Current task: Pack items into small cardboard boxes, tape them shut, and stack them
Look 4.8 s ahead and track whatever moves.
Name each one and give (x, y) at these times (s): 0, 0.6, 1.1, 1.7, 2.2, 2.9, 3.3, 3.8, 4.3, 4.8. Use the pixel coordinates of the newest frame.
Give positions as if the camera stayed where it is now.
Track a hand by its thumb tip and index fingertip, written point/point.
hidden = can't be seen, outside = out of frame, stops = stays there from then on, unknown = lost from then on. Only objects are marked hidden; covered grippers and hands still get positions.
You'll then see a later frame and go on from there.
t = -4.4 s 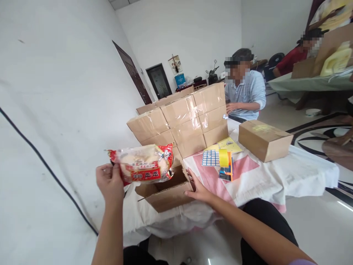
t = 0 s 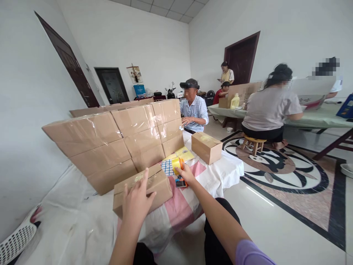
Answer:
orange and blue tape dispenser with yellow roll: hidden (185, 178) (189, 182) (190, 179) (189, 178) (190, 174) (191, 176) (187, 176) (187, 174) (186, 173)
left hand: (150, 190)/(145, 172) (181, 193)/(182, 188) (187, 194)/(189, 198) (185, 193)/(189, 192) (186, 194)/(190, 195) (183, 191)/(176, 181) (189, 189)/(182, 188) (186, 188)/(178, 186) (185, 184)/(183, 197) (186, 188)/(186, 196)

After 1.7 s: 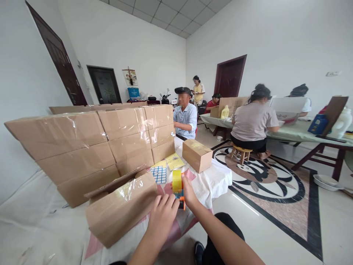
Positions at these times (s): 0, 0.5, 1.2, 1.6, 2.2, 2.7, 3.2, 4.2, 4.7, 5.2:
orange and blue tape dispenser with yellow roll: (178, 188) (178, 187) (179, 182) (180, 184) (175, 185) (176, 182) (175, 181) (176, 176) (183, 177) (177, 184)
strip of clear tape: hidden hidden hidden hidden hidden hidden hidden (175, 204) (182, 210) (180, 212)
left hand: (172, 203)/(176, 202) (172, 204)/(177, 205) (170, 201)/(163, 190) (176, 199)/(169, 198) (173, 198)/(164, 196) (172, 193)/(170, 208) (174, 198)/(172, 207) (171, 215)/(168, 227) (186, 229)/(179, 236) (182, 207)/(172, 196)
right hand: (182, 173)/(177, 177) (182, 172)/(178, 178) (186, 169)/(179, 167) (183, 174)/(178, 170) (177, 176)/(173, 173) (180, 174)/(175, 171) (182, 172)/(175, 176) (183, 162)/(179, 169) (184, 166)/(182, 168) (179, 173)/(177, 175)

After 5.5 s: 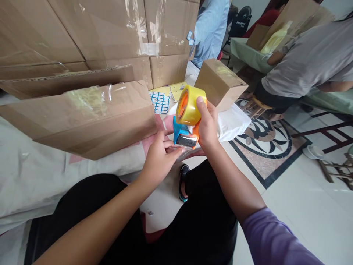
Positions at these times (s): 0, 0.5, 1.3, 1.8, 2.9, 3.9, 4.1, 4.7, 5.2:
orange and blue tape dispenser with yellow roll: (189, 117) (192, 116) (191, 118) (192, 118) (190, 124) (186, 112) (191, 109) stops
strip of clear tape: (185, 152) (183, 152) (186, 153) (187, 155) (186, 155) (164, 146) (160, 140) (149, 137) (123, 121)
left hand: (186, 148)/(176, 132) (188, 150)/(184, 154) (188, 148)/(183, 157) (191, 152)/(188, 157) (188, 151)/(184, 164) (164, 133)/(171, 138) (159, 133)/(162, 132) (134, 121)/(130, 109) (88, 112)/(89, 97)
right hand: (201, 95)/(189, 103) (203, 95)/(192, 103) (213, 96)/(189, 105) (205, 95)/(196, 107) (202, 97)/(185, 105) (185, 99)/(186, 102) (195, 108)/(199, 107) (154, 151)/(154, 148) (140, 140)/(140, 125)

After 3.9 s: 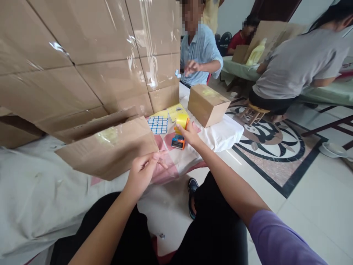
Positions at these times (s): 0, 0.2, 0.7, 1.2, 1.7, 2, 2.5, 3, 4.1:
small cardboard box with yellowish tape patch: (109, 146) (109, 146) (109, 146) (109, 146) (109, 146) (109, 146) (115, 156) (111, 154) (107, 156)
strip of clear tape: (162, 162) (157, 158) (148, 156) (123, 150) (84, 183) (105, 258) hidden (99, 137) (95, 138)
left hand: (159, 152)/(167, 155) (156, 153)/(160, 151) (137, 147)/(134, 138) (108, 146)/(108, 135) (44, 152)/(55, 142) (45, 145)/(53, 136) (101, 140)/(106, 138) (99, 142)/(107, 136) (95, 143)/(106, 132)
right hand: (177, 121)/(179, 122) (183, 129)/(187, 127) (154, 167)/(154, 165) (142, 160)/(142, 148) (122, 189)/(123, 200) (142, 213)/(141, 219) (14, 76)/(51, 117) (118, 136)/(114, 142) (116, 136)/(107, 138)

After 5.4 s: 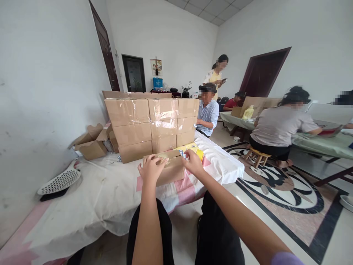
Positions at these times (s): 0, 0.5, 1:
small cardboard box with yellowish tape patch: (167, 167) (166, 167) (174, 172)
left hand: (165, 160)/(163, 159) (164, 164)/(164, 159) (174, 179)/(179, 174)
right hand: (181, 162)/(181, 156) (179, 175)/(180, 148) (188, 188)/(198, 159)

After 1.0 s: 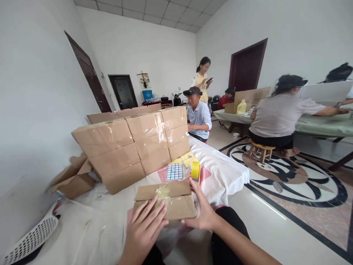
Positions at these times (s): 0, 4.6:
small cardboard box with yellowish tape patch: (164, 202) (199, 145)
left hand: (163, 216)/(169, 208) (72, 202)/(69, 205)

